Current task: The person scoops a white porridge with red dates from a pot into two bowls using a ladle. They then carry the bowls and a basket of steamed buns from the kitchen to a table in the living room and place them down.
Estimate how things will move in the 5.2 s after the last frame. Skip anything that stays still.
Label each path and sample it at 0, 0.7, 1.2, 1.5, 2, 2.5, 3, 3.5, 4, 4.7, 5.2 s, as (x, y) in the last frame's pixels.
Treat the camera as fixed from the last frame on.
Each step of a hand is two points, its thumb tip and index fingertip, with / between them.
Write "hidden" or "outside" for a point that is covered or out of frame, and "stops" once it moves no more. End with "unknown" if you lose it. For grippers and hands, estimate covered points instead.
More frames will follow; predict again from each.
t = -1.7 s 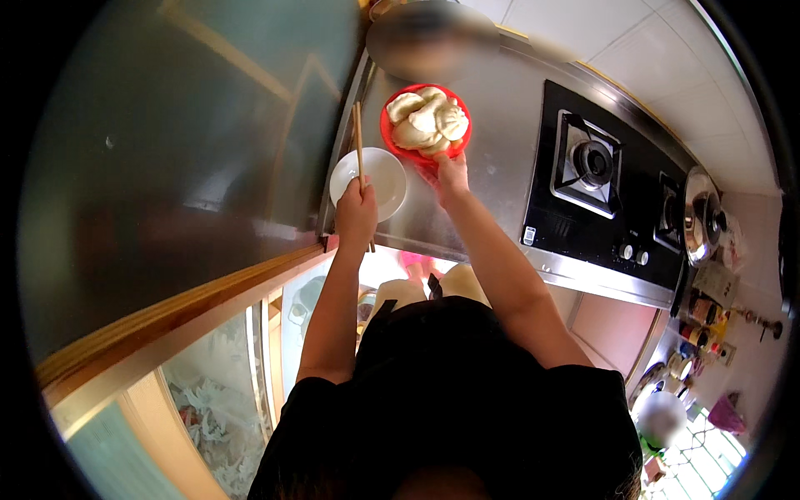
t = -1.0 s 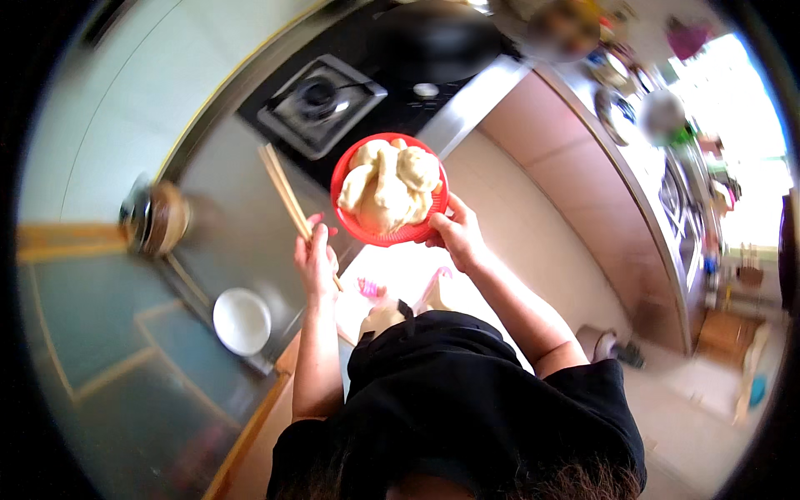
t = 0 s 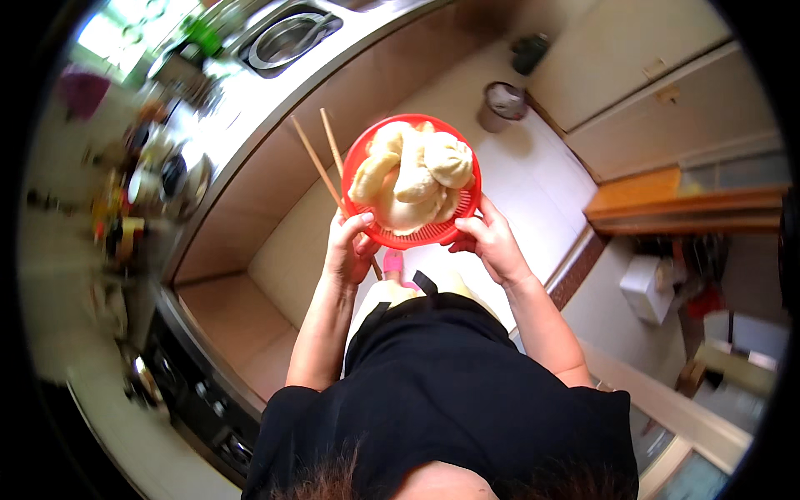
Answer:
red basket of steamed buns: (411, 180) (417, 182) (418, 185) (473, 229) (632, 274) (708, 260) (731, 245) (737, 201) (738, 164) (731, 102) (710, 61)
pair of light wooden chopsticks: (336, 190) (381, 132) (410, 119) (487, 164) (640, 223) (710, 226) (731, 224) (734, 185) (734, 151) (727, 94) (707, 56)
left hand: (369, 216)/(370, 191) (374, 162)/(385, 161) (391, 140)/(391, 146) (464, 178)/(466, 188) (632, 238)/(628, 244) (708, 239)/(704, 240) (731, 233)/(727, 234) (735, 195)/(732, 194) (737, 159)/(733, 157) (730, 99)/(727, 98) (712, 61)/(708, 59)
right hand: (460, 221)/(456, 192) (408, 233)/(438, 220) (382, 222)/(415, 225) (426, 258)/(452, 269) (621, 307)/(623, 307) (707, 283)/(704, 282) (733, 264)/(730, 261) (741, 218)/(738, 215) (745, 179)/(742, 175) (738, 113)/(734, 110) (719, 69)/(714, 65)

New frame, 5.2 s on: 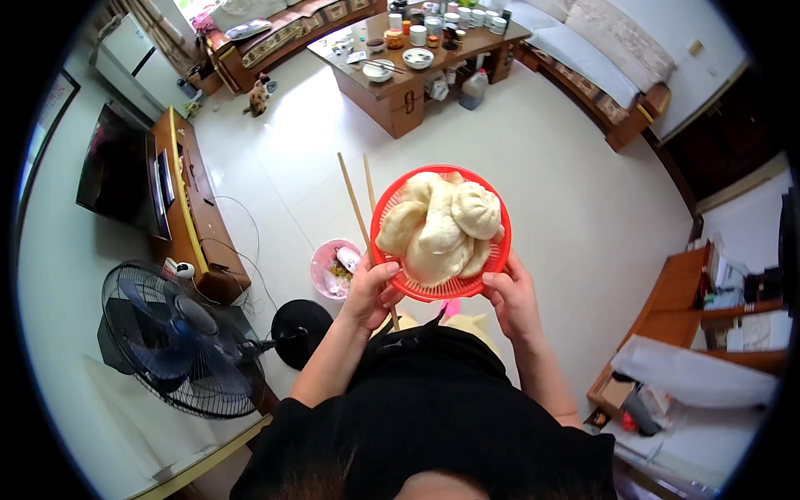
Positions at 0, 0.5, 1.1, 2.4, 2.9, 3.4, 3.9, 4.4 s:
red basket of steamed buns: (440, 232) (366, 116) (361, 48) (391, 51) (386, 61) stops
pair of light wooden chopsticks: (370, 237) (315, 127) (325, 49) (365, 48) (353, 45) (360, 60) (347, 42) (376, 15)
left hand: (395, 264)/(402, 243) (333, 133)/(337, 128) (338, 50)/(341, 53) (368, 53)/(368, 57) (357, 48)/(359, 52) (358, 60)/(360, 67) (350, 43)/(353, 48) (377, 16)/(381, 20)
right hand: (488, 274)/(484, 239) (401, 117)/(395, 105) (381, 45)/(380, 42) (397, 53)/(404, 55) (393, 62)/(400, 63) (392, 58)/(407, 65) (395, 37)/(406, 40) (400, 36)/(412, 42)

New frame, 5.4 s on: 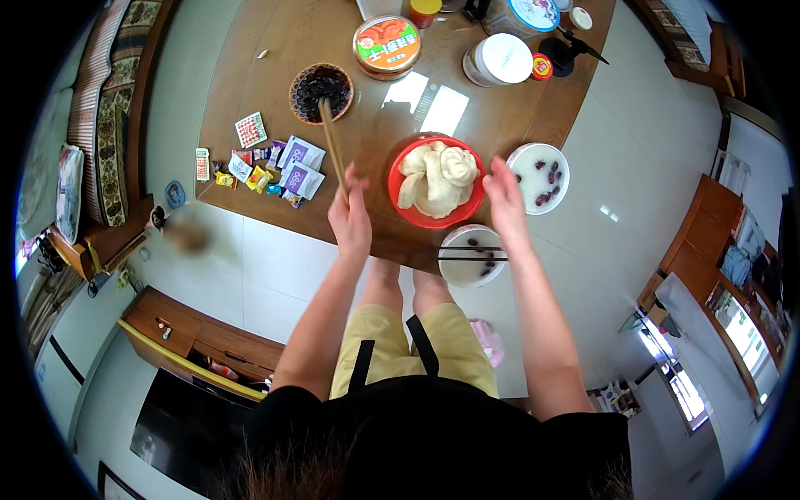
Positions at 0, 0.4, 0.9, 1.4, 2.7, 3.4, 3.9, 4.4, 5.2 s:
red basket of steamed buns: (436, 180) (437, 151) (438, 119) stops
pair of light wooden chopsticks: (336, 156) (360, 148) (410, 204) (452, 210) (415, 197) (423, 255) (529, 177) (530, 186) (530, 186)
white bowl of red date porridge with dark chopsticks: (472, 255) (472, 255) (472, 255) (468, 255) (441, 220) stops
left hand: (354, 180)/(350, 165) (379, 170)/(374, 154) (411, 223)/(412, 207) (447, 228)/(445, 217) (428, 213)/(442, 200) (375, 133)/(403, 127) (332, 160)/(354, 142) (417, 224)/(431, 208) (595, 403)/(593, 397)
right hand: (487, 177)/(498, 160) (480, 145)/(488, 133) (545, 244)/(538, 232) (481, 282)/(489, 262) (415, 283)/(404, 277) (448, 302)/(436, 303) (526, 223)/(515, 221) (547, 284)/(538, 275) (547, 421)/(546, 413)

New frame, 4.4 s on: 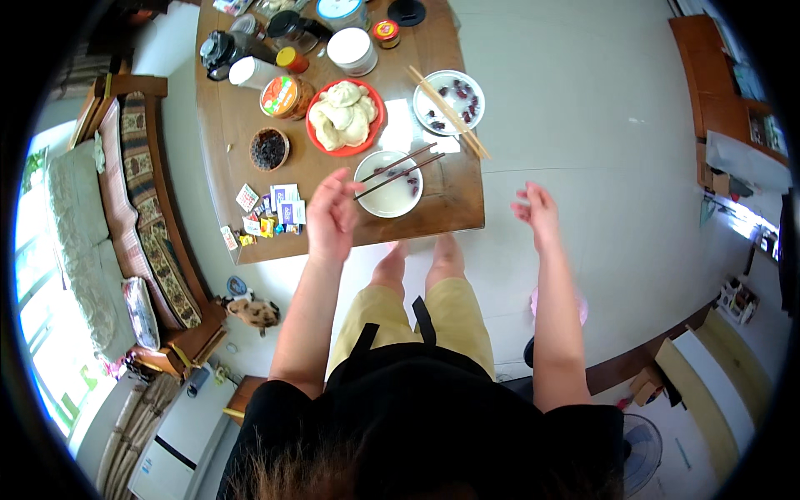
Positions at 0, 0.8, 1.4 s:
left hand: (333, 185)/(345, 172) (667, 286)/(665, 282) (724, 321)/(721, 323)
right hand: (532, 185)/(526, 186) (644, 345)/(640, 336) (683, 379)/(684, 373)

